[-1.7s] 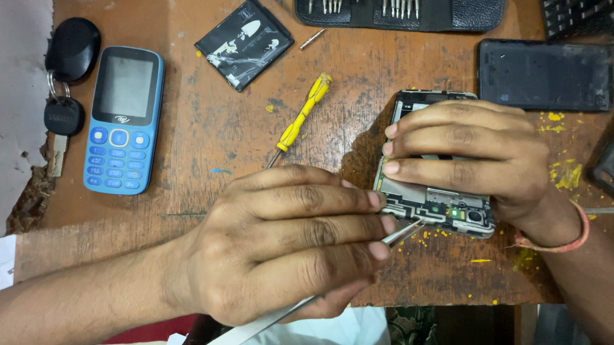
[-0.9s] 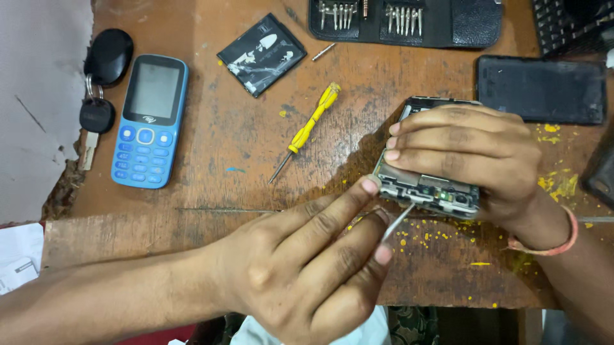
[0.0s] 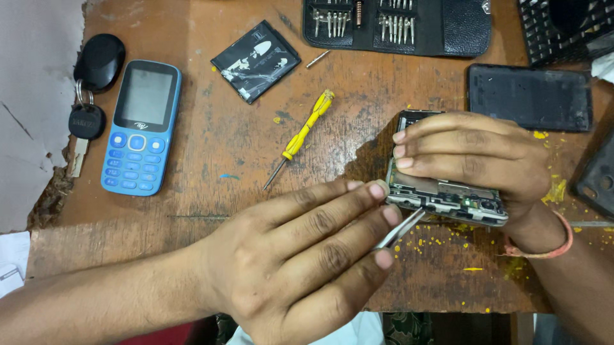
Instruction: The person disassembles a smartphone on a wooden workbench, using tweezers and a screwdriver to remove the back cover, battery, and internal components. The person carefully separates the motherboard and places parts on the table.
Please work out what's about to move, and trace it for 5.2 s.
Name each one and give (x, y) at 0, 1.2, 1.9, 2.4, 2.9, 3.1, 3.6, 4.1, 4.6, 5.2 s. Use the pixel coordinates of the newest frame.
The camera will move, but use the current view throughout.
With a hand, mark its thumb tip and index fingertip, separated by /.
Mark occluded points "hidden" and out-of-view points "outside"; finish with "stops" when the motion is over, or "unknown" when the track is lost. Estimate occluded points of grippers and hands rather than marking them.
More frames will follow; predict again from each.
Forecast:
metal tweezers: (395, 235) (392, 235) (370, 248) (380, 241) (380, 241) (381, 242) (379, 241) (320, 241) (320, 243) (307, 215)
opened smartphone body: (449, 171) (450, 176) (450, 180) (449, 180) (448, 182) (449, 182) (446, 183) (449, 179) (424, 184) (412, 187)
black plastic motherboard cover: (445, 206) (446, 215) (447, 216) (446, 219) (445, 221) (445, 221) (443, 223) (450, 204) (397, 210) (365, 170)
green motherboard: (446, 193) (447, 201) (447, 202) (446, 204) (445, 206) (445, 206) (443, 209) (449, 214) (401, 222) (387, 216)
left hand: (371, 260)/(372, 244) (385, 258)/(371, 246) (376, 253)/(352, 257) (373, 265)/(355, 253) (370, 261)/(354, 251) (376, 255)/(352, 255) (367, 263)/(355, 252) (354, 237)/(364, 200) (346, 226)/(363, 206) (310, 193)/(333, 168)
right hand: (421, 191)/(405, 161) (419, 193)/(404, 172) (421, 194)/(410, 172) (415, 192)/(406, 174) (416, 194)/(407, 176) (411, 194)/(404, 178) (415, 198)/(407, 180) (421, 186)/(416, 171) (402, 191)/(387, 177) (423, 221)/(382, 177)

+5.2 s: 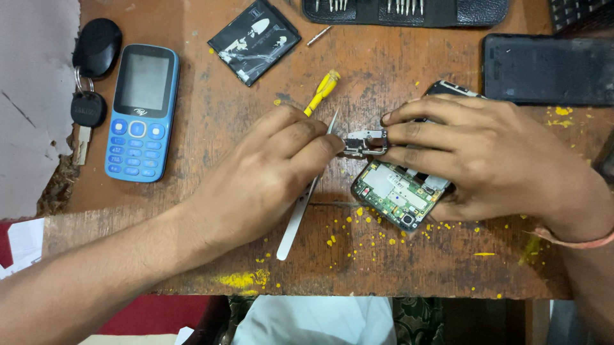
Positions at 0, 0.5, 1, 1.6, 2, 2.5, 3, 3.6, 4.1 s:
metal tweezers: (307, 192) (300, 188) (311, 182) (305, 223) (363, 215) (291, 141) (296, 178) (356, 238) (352, 274)
opened smartphone body: (422, 163) (412, 163) (412, 165) (416, 168) (417, 167) (424, 167) (421, 172) (414, 193) (399, 221)
black plastic motherboard cover: (365, 143) (358, 125) (356, 130) (352, 134) stops
green motherboard: (395, 194) (387, 189) (386, 190) (392, 192) (384, 177) (379, 166) (378, 164) (401, 147) (393, 175)
yellow screwdriver: (316, 101) (312, 106) (303, 118) stops
left hand: (309, 169)/(333, 142) (305, 158)/(325, 132) (307, 158)/(326, 132) (341, 200)/(350, 171) (363, 239)/(385, 215) (301, 136)/(316, 95) (339, 204)/(355, 159) (363, 264)/(393, 230) (365, 329)/(377, 260)
right hand: (434, 199)/(389, 152) (426, 230)/(393, 153) (425, 227)/(387, 135) (400, 157)/(388, 138) (404, 149)/(394, 135) (412, 150)/(414, 125) (423, 155)/(414, 128) (431, 167)/(410, 114) (412, 206)/(396, 156)

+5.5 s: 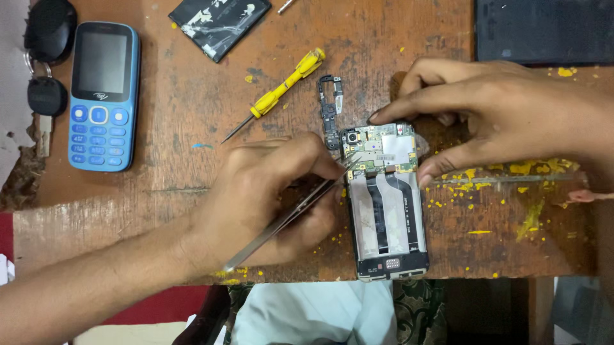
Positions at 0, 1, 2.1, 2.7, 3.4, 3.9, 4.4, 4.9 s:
metal tweezers: (293, 213) (308, 263) (292, 285) (252, 236) (263, 214) (258, 216) (279, 276) (277, 287)
opened smartphone body: (386, 201) (395, 210) (396, 211) (395, 212) (400, 214) (415, 207) (424, 165) (422, 165)
green motherboard: (380, 149) (368, 167) (373, 168) (372, 171) (375, 172) (368, 201) (386, 191) (387, 190)
left hand: (316, 201)/(321, 184) (332, 249)/(339, 229) (344, 263)/(341, 236) (287, 189)/(290, 189) (295, 204)/(303, 195) (290, 212)/(294, 194) (310, 259)/(298, 235) (322, 249)/(300, 238)
right hand: (425, 183)/(374, 123) (420, 199)/(396, 173) (450, 226)/(411, 203) (449, 226)/(416, 204) (448, 232)/(408, 205) (446, 185)/(428, 169) (440, 127)/(427, 110) (457, 197)/(412, 136)

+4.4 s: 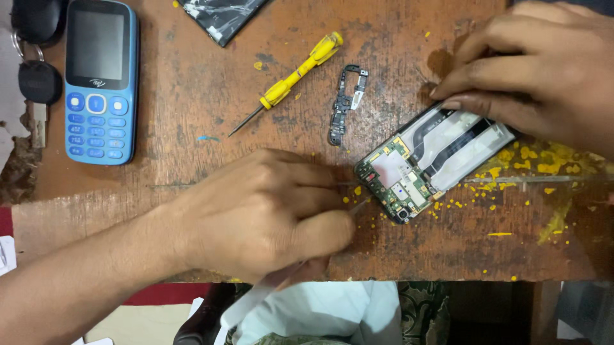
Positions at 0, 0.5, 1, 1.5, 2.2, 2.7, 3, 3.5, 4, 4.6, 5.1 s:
metal tweezers: (286, 271) (283, 283) (354, 206) (356, 207) (365, 210) (373, 204) stops
left hand: (318, 253)/(306, 229) (331, 243)/(308, 232) (329, 245)/(304, 231) (334, 244)/(307, 232) (339, 243)/(323, 242) (346, 233)/(330, 233) (334, 233)/(319, 230) (345, 236)/(332, 232) (345, 238)/(330, 240) (344, 238)/(326, 241) (345, 243)/(330, 241)
right hand: (459, 112)/(446, 92) (475, 187)/(428, 122) (472, 193)/(419, 123) (473, 193)/(417, 125) (471, 192)/(413, 123) (465, 190)/(413, 128) (471, 190)/(417, 123) (464, 194)/(416, 123) (464, 191)/(416, 120) (455, 218)/(402, 138) (443, 192)/(417, 162)

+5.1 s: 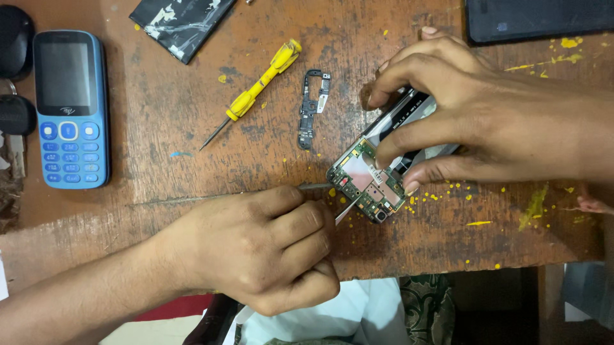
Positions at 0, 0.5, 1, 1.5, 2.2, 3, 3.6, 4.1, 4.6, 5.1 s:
metal tweezers: (339, 219) (341, 221) (347, 220) (345, 220) (319, 205) (310, 196) (269, 248) (271, 250) (240, 237) (316, 257)
opened smartphone body: (397, 153) (399, 155) (400, 159) (399, 159) (408, 161) stops
green motherboard: (367, 180) (371, 180) (375, 181) (373, 181) (357, 154) (350, 141) (381, 83) (385, 91) (387, 149) (399, 151)
left hand: (314, 258)/(295, 259) (323, 251)/(302, 261) (323, 254)/(307, 256) (312, 256)/(298, 254) (310, 229)/(285, 229) (286, 238)/(265, 229) (323, 204)/(277, 219) (321, 210)/(274, 219) (289, 177)/(280, 185) (317, 272)/(352, 246)
right hand: (417, 195)/(388, 167) (420, 191)/(392, 160) (417, 181)/(394, 157) (416, 180)/(395, 160) (422, 179)/(397, 152) (411, 166)/(381, 116) (428, 72)/(426, 62) (427, 74)/(422, 64) (435, 148)/(428, 124) (436, 159)/(400, 119)

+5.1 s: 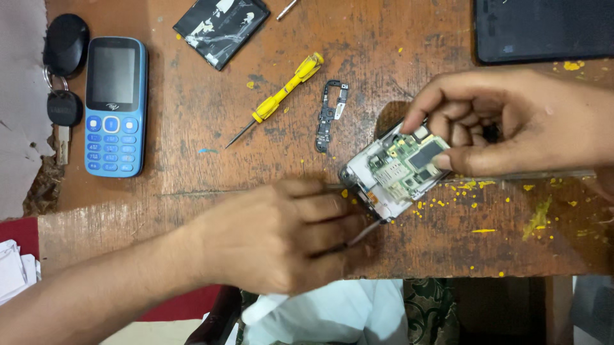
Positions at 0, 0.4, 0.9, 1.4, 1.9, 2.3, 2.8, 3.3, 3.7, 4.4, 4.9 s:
metal tweezers: (331, 254) (350, 243) (366, 249) (304, 234) (291, 248) (296, 252) (299, 239) (298, 227) (295, 228) (291, 222) (293, 222)
opened smartphone body: (414, 157) (421, 163) (432, 105) (448, 97) stops
green motherboard: (410, 163) (404, 145) (413, 160) (413, 187) (404, 202) (392, 202) (379, 200) stops
black phone back cover: (545, 29) (551, 29) (558, 25) (552, 36) stops
left hand: (331, 269)/(365, 244) (352, 262)/(377, 229) (385, 281)/(417, 224) (344, 194)/(352, 165) (340, 223)/(330, 209) (352, 226)/(317, 219) (333, 224)/(332, 208) (338, 213)/(334, 203) (336, 214)/(327, 204) stops
right hand: (446, 171)/(411, 133) (451, 152)/(420, 107) (463, 163)/(425, 118) (450, 207)/(443, 166) (436, 206)/(446, 183) (438, 223)/(461, 198) (435, 227)/(469, 202) (415, 227)/(442, 195) (417, 226)/(447, 196) (416, 225)/(421, 184) (414, 225)/(425, 191)

